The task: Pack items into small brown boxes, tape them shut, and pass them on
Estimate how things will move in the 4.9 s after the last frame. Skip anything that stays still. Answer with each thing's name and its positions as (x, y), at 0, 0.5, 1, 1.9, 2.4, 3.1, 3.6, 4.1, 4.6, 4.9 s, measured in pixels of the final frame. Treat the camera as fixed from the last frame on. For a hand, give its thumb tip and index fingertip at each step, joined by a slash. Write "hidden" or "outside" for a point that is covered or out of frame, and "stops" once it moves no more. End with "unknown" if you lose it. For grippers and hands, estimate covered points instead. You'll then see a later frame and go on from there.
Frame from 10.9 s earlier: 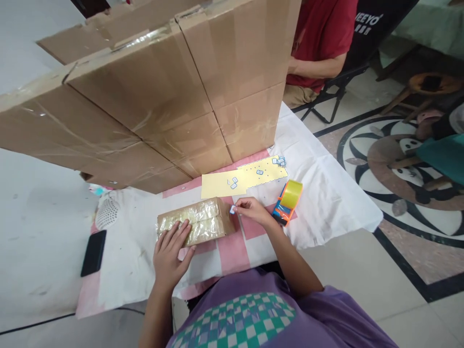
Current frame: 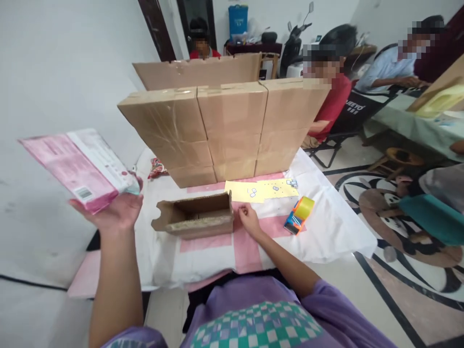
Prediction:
small brown box with notched flap: (197, 216) (196, 217) (206, 207) (195, 208) (192, 210) (192, 208) (195, 209) (213, 213) (212, 212) (215, 209)
pink tissue pack: (81, 169) (149, 196) (179, 224) (215, 209) (214, 210) (213, 209) (215, 207) (221, 211) stops
left hand: (77, 198)/(147, 187) (152, 221)/(151, 201) (172, 245)/(161, 212) (205, 213)/(218, 203) (210, 213)/(211, 202) (211, 212)/(212, 205) (204, 205)/(207, 193) (192, 227)/(175, 202) (199, 222)/(192, 212) (202, 219)/(199, 199)
right hand: (240, 207)/(238, 208) (217, 239)/(209, 226) (209, 247)/(210, 218) (226, 223)/(230, 224) (227, 222)/(229, 223) (227, 220)/(228, 222) (225, 218)/(229, 220) (254, 209)/(259, 194) (249, 207)/(247, 195) (242, 207)/(238, 204)

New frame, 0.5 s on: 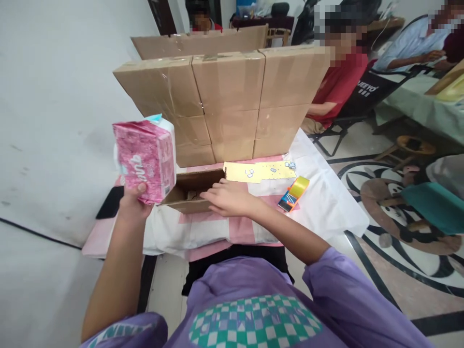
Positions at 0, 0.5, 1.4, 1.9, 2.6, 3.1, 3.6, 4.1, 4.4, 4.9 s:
small brown box with notched flap: (193, 191) (203, 184) (194, 185) (191, 187) (191, 186) (193, 186) (210, 190) (209, 189) (212, 187) (215, 190)
pink tissue pack: (145, 159) (175, 192) (211, 185) (211, 187) (210, 186) (211, 183) (218, 188) (218, 188) (218, 188) hidden
left hand: (148, 182)/(148, 167) (169, 209)/(159, 181) (202, 188)/(215, 180) (207, 189)/(209, 180) (208, 189)/(209, 183) (201, 180)/(204, 170) (189, 199)/(173, 177) (195, 194)/(189, 186) (198, 191)/(196, 173) (200, 180)/(201, 167)
right hand: (209, 206)/(203, 195) (202, 213)/(205, 190) (220, 196)/(224, 197) (222, 195)/(223, 196) (222, 193)/(223, 195) (220, 191)/(223, 193) (247, 183)/(253, 169) (242, 180)/(241, 168) (235, 180)/(231, 178) (239, 179)/(243, 161)

